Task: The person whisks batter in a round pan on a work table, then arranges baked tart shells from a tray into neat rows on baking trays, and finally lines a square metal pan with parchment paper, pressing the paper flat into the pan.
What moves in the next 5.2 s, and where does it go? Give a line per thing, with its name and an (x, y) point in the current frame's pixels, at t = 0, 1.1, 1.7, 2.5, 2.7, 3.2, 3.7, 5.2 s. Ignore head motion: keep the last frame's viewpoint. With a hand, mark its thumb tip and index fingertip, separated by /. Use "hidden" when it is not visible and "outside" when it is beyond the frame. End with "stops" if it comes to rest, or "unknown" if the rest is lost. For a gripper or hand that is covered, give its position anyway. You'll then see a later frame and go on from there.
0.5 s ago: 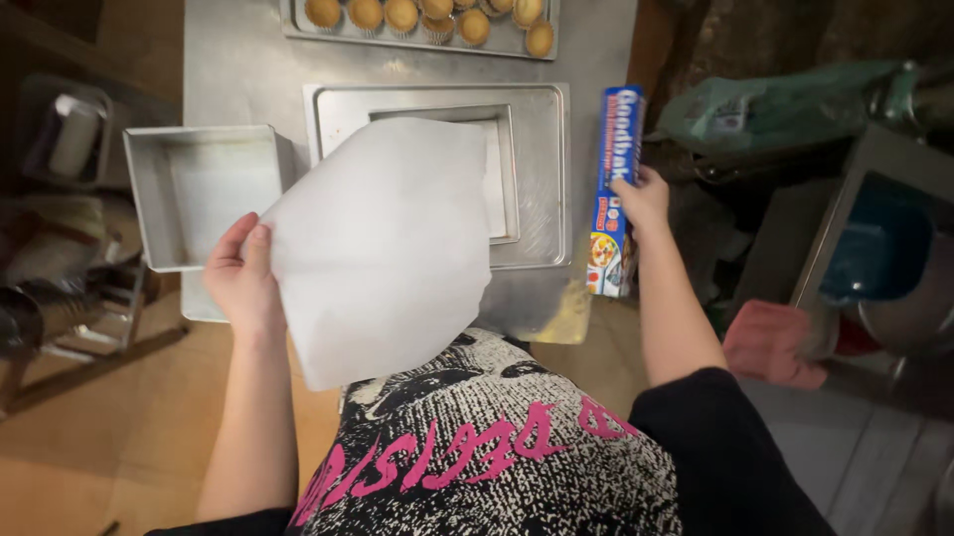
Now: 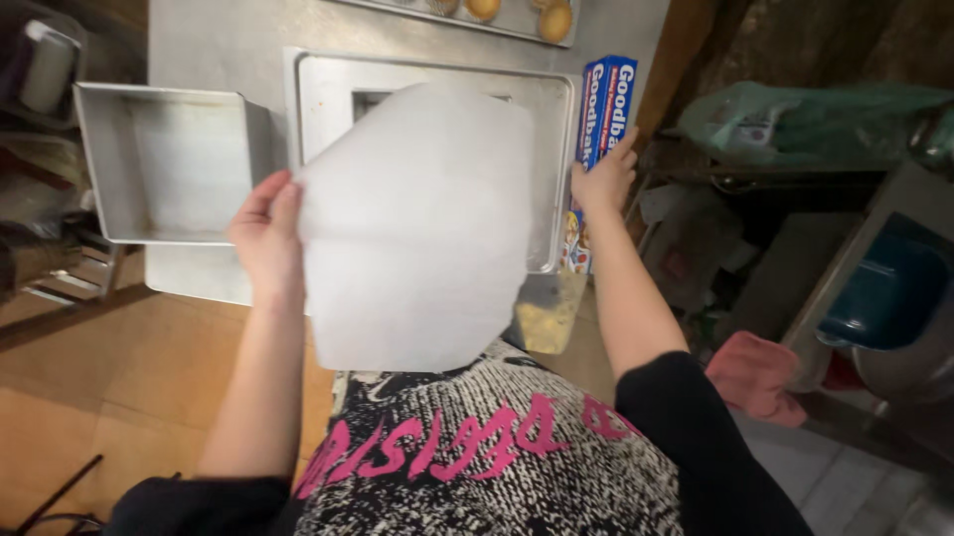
white parchment paper sheet: (417, 231) (441, 179) (439, 186) (444, 176) stops
left hand: (292, 187)/(287, 174) (363, 194)/(337, 163) (451, 173)/(430, 123) (453, 188)/(396, 98) (427, 192)/(412, 100) (413, 185)/(434, 142) (418, 167)/(425, 148) (410, 211)/(427, 168)
right hand: (583, 164)/(644, 126) (516, 168)/(527, 165) (442, 177)/(455, 121) (447, 180)/(487, 101) (452, 198)/(478, 115) (466, 200)/(438, 148) (454, 179)/(427, 138) (453, 205)/(424, 178)

